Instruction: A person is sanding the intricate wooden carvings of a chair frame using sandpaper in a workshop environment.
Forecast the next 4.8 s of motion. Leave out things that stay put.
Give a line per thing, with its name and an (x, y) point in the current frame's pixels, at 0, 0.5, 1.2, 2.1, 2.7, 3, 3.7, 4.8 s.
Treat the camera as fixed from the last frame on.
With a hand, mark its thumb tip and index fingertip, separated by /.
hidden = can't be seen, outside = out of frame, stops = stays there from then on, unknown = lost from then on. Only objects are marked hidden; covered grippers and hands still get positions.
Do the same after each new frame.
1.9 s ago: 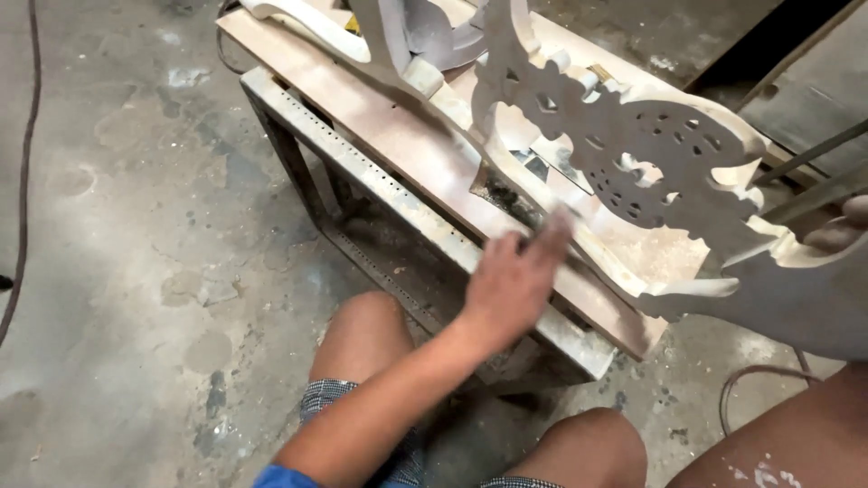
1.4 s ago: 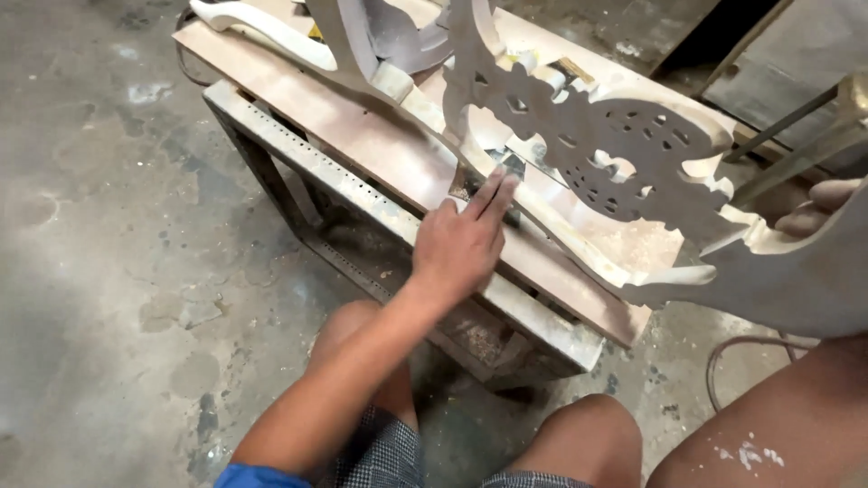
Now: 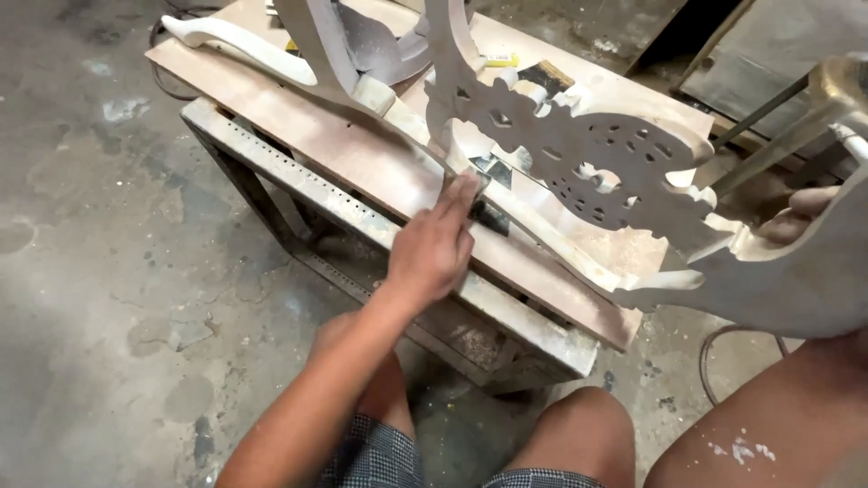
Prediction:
folded piece of sandpaper: (476, 182) (472, 181) (492, 172) (504, 197) (551, 227) (546, 234) (525, 205) (528, 220)
cigarette: (852, 140) hidden hidden (845, 129) (845, 127) (843, 131) outside (860, 155)
left hand: (466, 220)/(477, 171) (470, 212)/(485, 169) (481, 213)/(500, 173) (512, 247)/(524, 198) (515, 276)/(562, 226) (515, 272)/(562, 246) (507, 238)/(555, 244) (513, 245)/(559, 254)

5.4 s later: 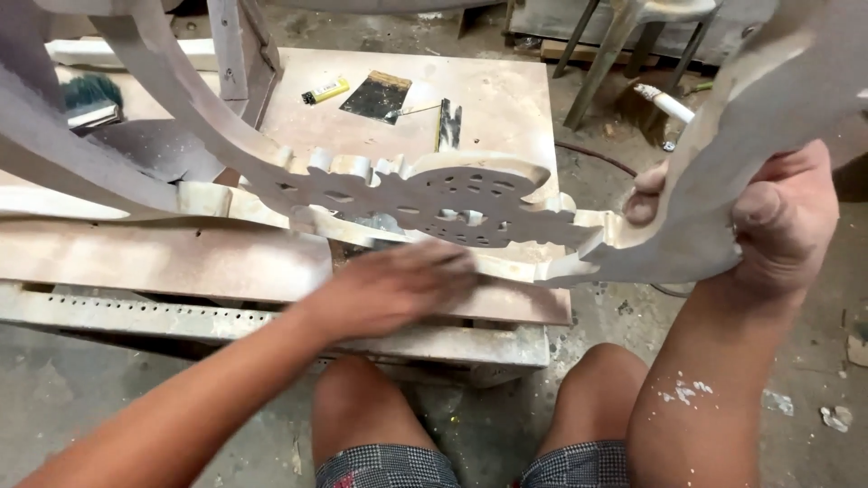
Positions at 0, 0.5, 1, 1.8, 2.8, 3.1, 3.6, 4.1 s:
folded piece of sandpaper: (441, 258) (438, 256) (435, 255) (426, 250) (336, 254) (367, 272) (384, 269) (379, 258)
cigarette: (667, 104) (664, 103) (662, 107) (654, 107) (654, 100) (653, 100) (645, 96) (709, 144)
left hand: (437, 299)/(475, 278) (456, 306)/(501, 287) (446, 297)/(486, 280) (430, 299)/(476, 283) (367, 295)/(348, 246) (381, 291)/(376, 267) (388, 311)/(392, 249) (406, 283)/(409, 270)
right hand: (740, 208)/(692, 150) (745, 203)/(695, 145) (739, 209)/(685, 151) (736, 202)/(682, 142) (733, 192)/(678, 133) (723, 189)/(676, 133) (720, 186)/(702, 134) (703, 178)/(700, 125)

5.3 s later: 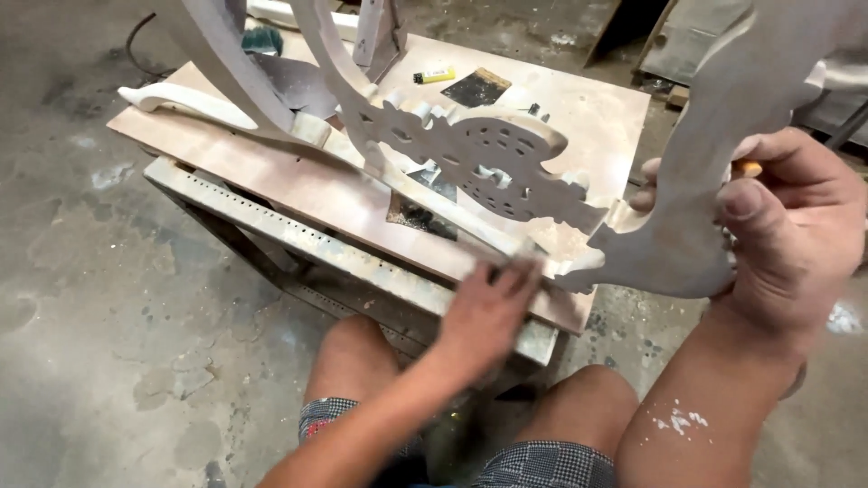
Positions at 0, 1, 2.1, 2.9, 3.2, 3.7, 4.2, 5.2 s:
folded piece of sandpaper: (523, 258) (479, 232) (502, 250) (468, 225) (484, 227) (514, 259) (531, 260) (528, 263)
cigarette: (746, 169) (748, 165) (751, 166) (754, 165) (759, 163) (766, 167) (779, 160) (776, 168)
left hand: (507, 295)/(533, 258) (477, 267)/(495, 227) (494, 276)/(521, 240) (461, 275)/(489, 223) (480, 273)/(506, 235) (529, 300)/(539, 259) (536, 304)/(550, 267) (524, 301)/(546, 263)
right hand: (730, 188)/(736, 163) (735, 185)/(733, 158) (736, 183)/(732, 160) (740, 183)/(746, 151) (746, 183)/(754, 151) (750, 183)/(767, 151) (765, 182)/(770, 146) (759, 186)/(772, 142)

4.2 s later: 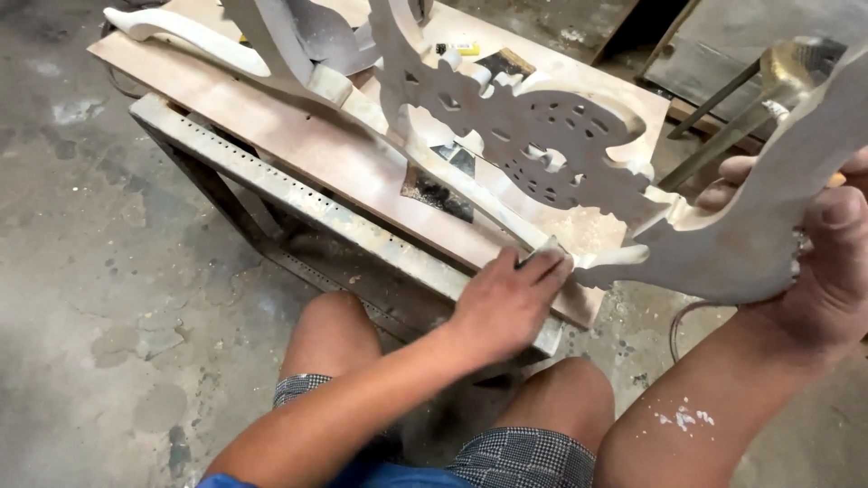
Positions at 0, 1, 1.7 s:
folded piece of sandpaper: (547, 252) (543, 255) (516, 232)
left hand: (548, 296)/(564, 261) (535, 292)/(562, 256) (511, 273)/(536, 234)

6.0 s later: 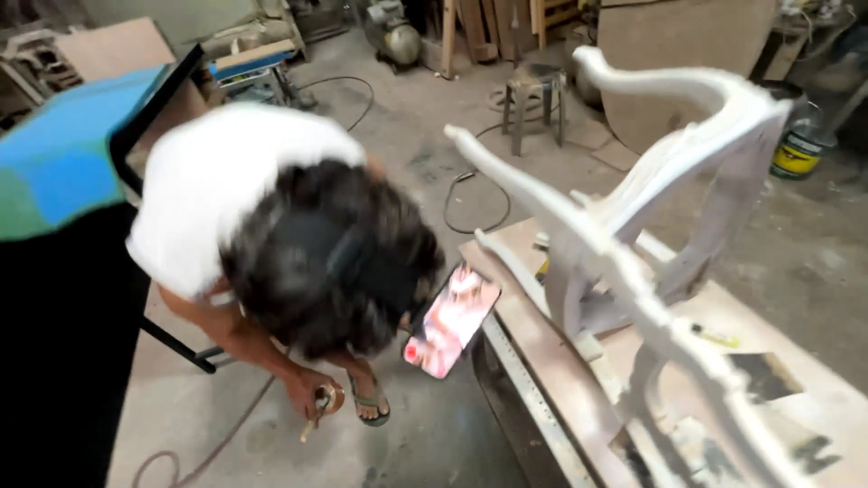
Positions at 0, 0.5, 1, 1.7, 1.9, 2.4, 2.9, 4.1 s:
folded piece of sandpaper: hidden (288, 371) outside outside outside outside outside hidden

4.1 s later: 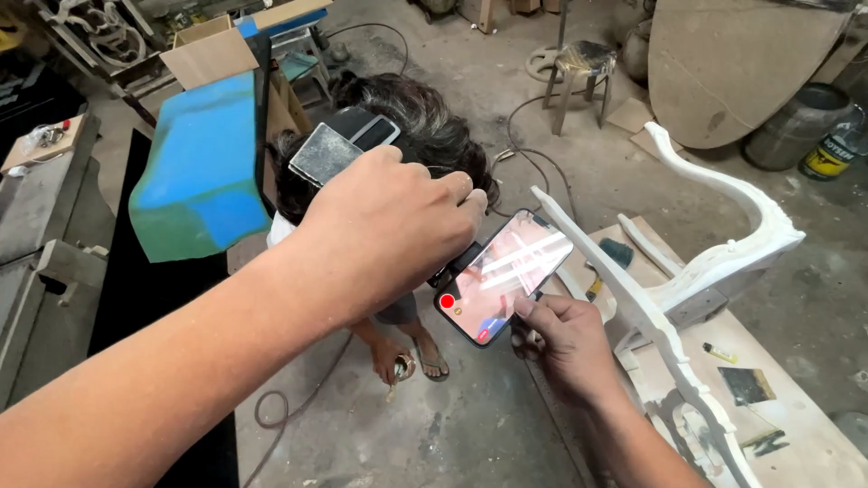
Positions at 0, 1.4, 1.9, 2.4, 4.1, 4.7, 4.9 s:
folded piece of sandpaper: (323, 155) hidden (471, 457) (526, 476) (662, 338) (648, 336) (678, 319)
right hand: (515, 300)/(520, 330) outside unknown

